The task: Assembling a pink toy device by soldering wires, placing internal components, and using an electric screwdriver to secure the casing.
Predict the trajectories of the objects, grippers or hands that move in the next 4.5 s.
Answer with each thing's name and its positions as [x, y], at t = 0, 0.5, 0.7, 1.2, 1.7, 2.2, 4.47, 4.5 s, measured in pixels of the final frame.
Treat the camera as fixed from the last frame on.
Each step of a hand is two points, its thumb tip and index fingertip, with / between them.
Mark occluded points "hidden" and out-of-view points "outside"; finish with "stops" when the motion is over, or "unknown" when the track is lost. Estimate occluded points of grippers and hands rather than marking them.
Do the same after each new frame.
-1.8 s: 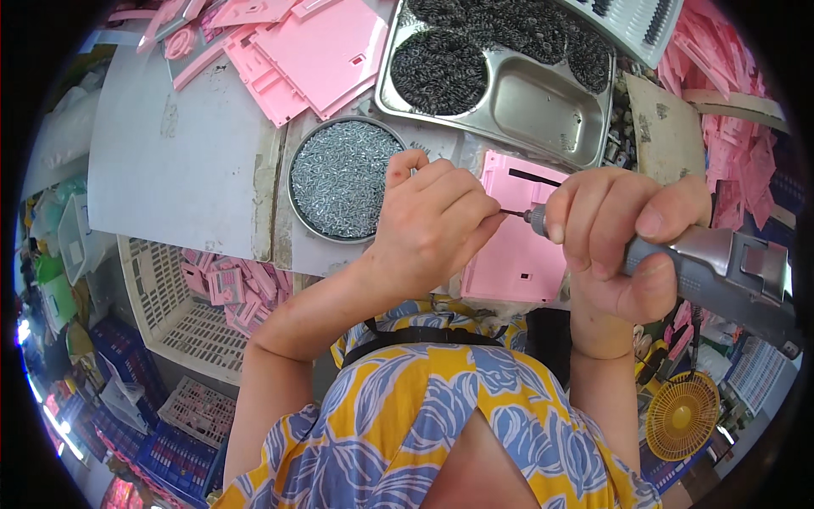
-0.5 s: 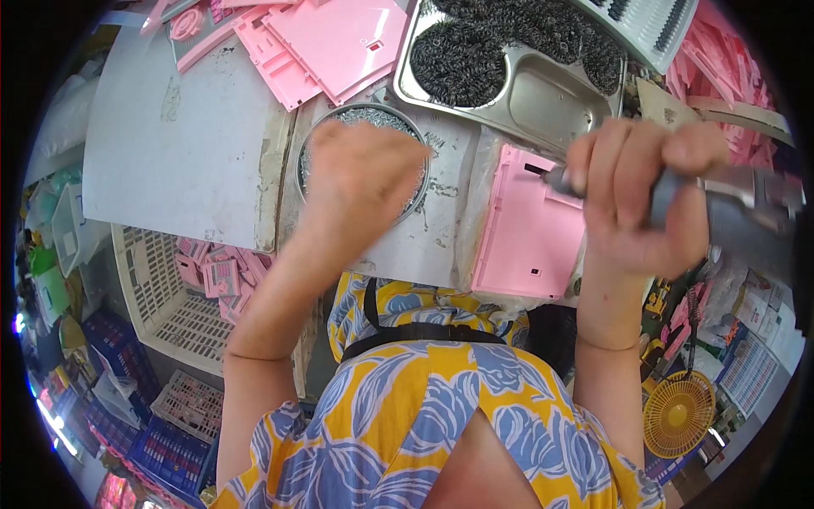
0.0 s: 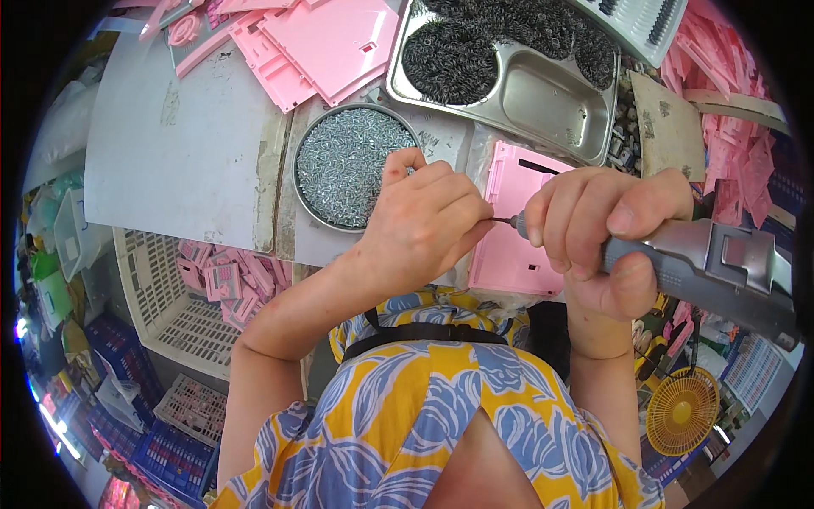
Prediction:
grey electric screwdriver: [687, 265] [649, 255] [675, 238] [687, 314] [618, 370] [738, 277] [731, 135] [731, 135]
closed pink toy casing: [515, 229] [515, 229] [515, 229] [515, 229] [515, 229] [545, 256] hidden hidden
small silver screw: hidden hidden [457, 207] [501, 242] hidden hidden hidden hidden
left hand: [477, 217]/[477, 208] [393, 166]/[385, 158] [450, 206]/[449, 198] [481, 249]/[490, 240] [467, 255]/[488, 243] [520, 204]/[531, 176] outside outside
right hand: [635, 266]/[623, 198] [508, 230]/[535, 201] [591, 243]/[587, 192] [629, 346]/[628, 274] [503, 349]/[526, 330] [730, 304]/[727, 244] [623, 248]/[633, 228] [623, 245]/[634, 224]

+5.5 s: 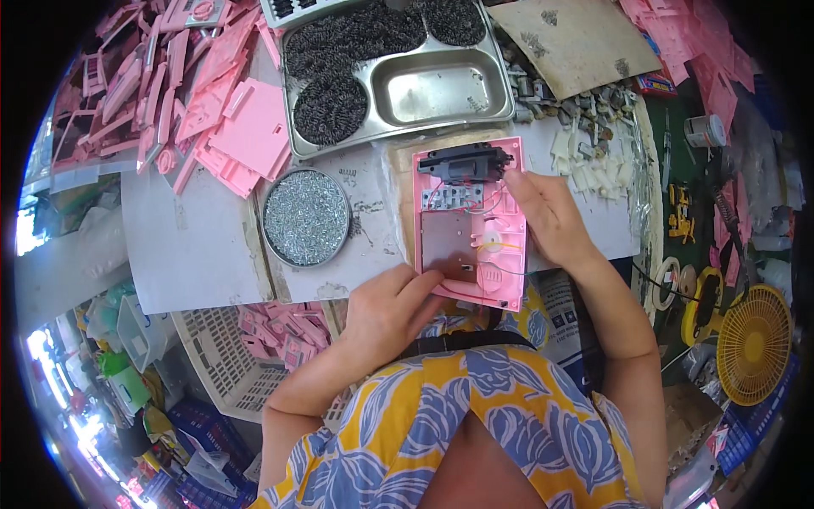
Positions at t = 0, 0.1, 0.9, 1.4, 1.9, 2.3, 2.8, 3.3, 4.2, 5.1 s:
open pink toy casing with circuit board: [469, 224] [467, 222] [459, 204] [455, 199] [457, 204] [459, 205] [457, 203] [457, 197] [459, 205] [457, 206]
left hand: [435, 303]/[439, 283] [435, 298]/[438, 285] [437, 293]/[449, 278] [492, 276]/[499, 255] [464, 310]/[479, 293] [436, 278]/[430, 276] [409, 296]/[400, 300] [422, 294]/[421, 279] [430, 289]/[431, 274] [424, 289]/[428, 274]
right hand: [507, 172]/[491, 202] [502, 175]/[495, 206] [573, 329]/[571, 321] [569, 294]/[568, 281] [493, 289]/[488, 265] [492, 293]/[481, 262] [448, 291]/[439, 272] [438, 290]/[435, 271] outside [498, 256]/[502, 245]

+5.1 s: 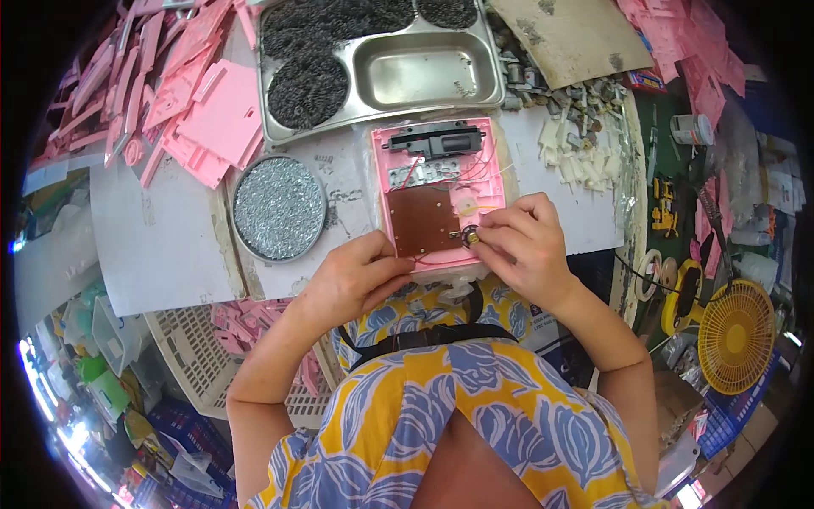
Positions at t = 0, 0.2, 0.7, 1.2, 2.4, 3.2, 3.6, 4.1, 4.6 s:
open pink toy casing with circuit board: [440, 195] [439, 195] [455, 189] stops
white plastic latch: hidden hidden [580, 166] [564, 235] [514, 209] [480, 204] stops
small metal motor: hidden hidden hidden hidden hidden hidden hidden [511, 111] [556, 183]
small metal spring: hidden hidden [443, 78] hidden [486, 209] hidden hidden [454, 210] [454, 210]
left hand: [404, 282]/[409, 267] [399, 285]/[406, 268] [446, 90]/[447, 82] [456, 178]/[465, 159] [455, 248]/[456, 237] [450, 239]/[457, 230] [440, 256]/[450, 243] [440, 266]/[448, 254] [523, 185]/[519, 171]
right hand: [482, 247]/[487, 236] [547, 187]/[545, 175] [586, 173]/[582, 162] [553, 244]/[566, 216] [523, 220]/[523, 195] [487, 215]/[483, 199] [484, 220]/[482, 207] [515, 120]/[521, 104] [551, 196]/[554, 161]

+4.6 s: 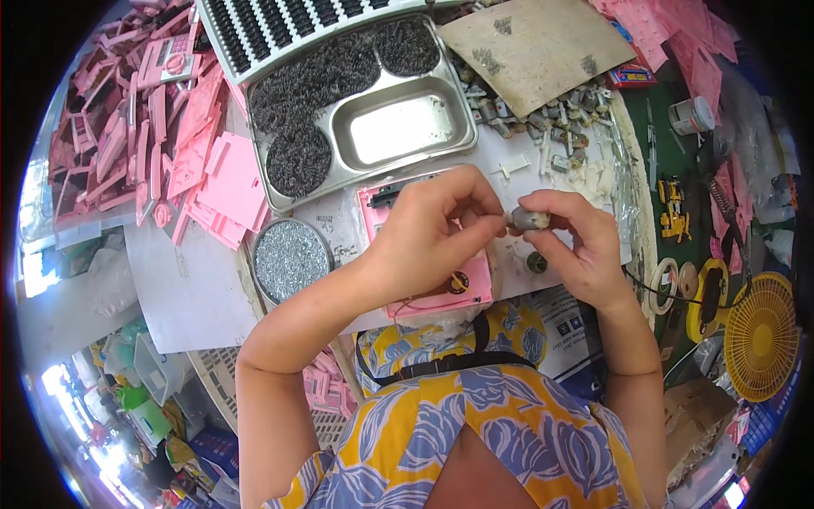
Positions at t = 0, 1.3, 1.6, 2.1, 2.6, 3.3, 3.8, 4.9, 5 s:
small metal motor: [529, 220] [544, 258] [545, 258] [512, 289] [499, 299] [491, 295] [507, 284] [505, 267] [517, 262]
left hand: [495, 228]/[492, 214] [482, 196]/[488, 182] [461, 293]/[471, 284] [487, 313]/[484, 287] [473, 303]/[472, 288] [466, 296]/[465, 282] [462, 238]/[460, 227] [454, 242]/[446, 223] [457, 218]/[447, 205]
right hand: [526, 233]/[524, 199] [547, 274]/[542, 244] [547, 277]/[543, 241] [513, 312]/[500, 265] [501, 311]/[500, 286] [496, 303]/[495, 293] [505, 291]/[509, 283] [509, 279]/[509, 266] [520, 272]/[523, 261]

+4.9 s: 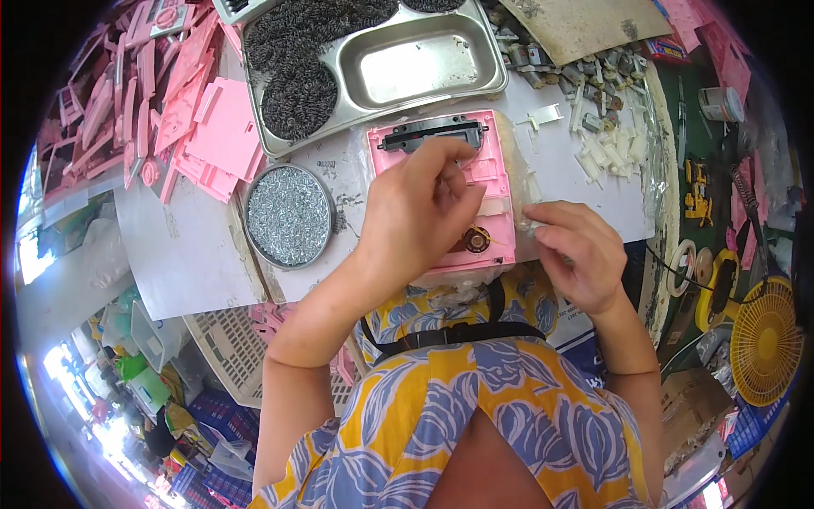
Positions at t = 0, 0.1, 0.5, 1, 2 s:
small metal motor: [534, 227] [548, 222] [552, 204] [489, 170] hidden
left hand: [477, 194]/[469, 172] [481, 168]/[470, 152] [468, 180]/[454, 171] [424, 201]/[422, 196] [413, 184]/[402, 157]
right hand: [535, 240]/[541, 226] [548, 234]/[556, 221] [546, 216]/[558, 187] [501, 181]/[500, 158] [466, 191]/[467, 179]

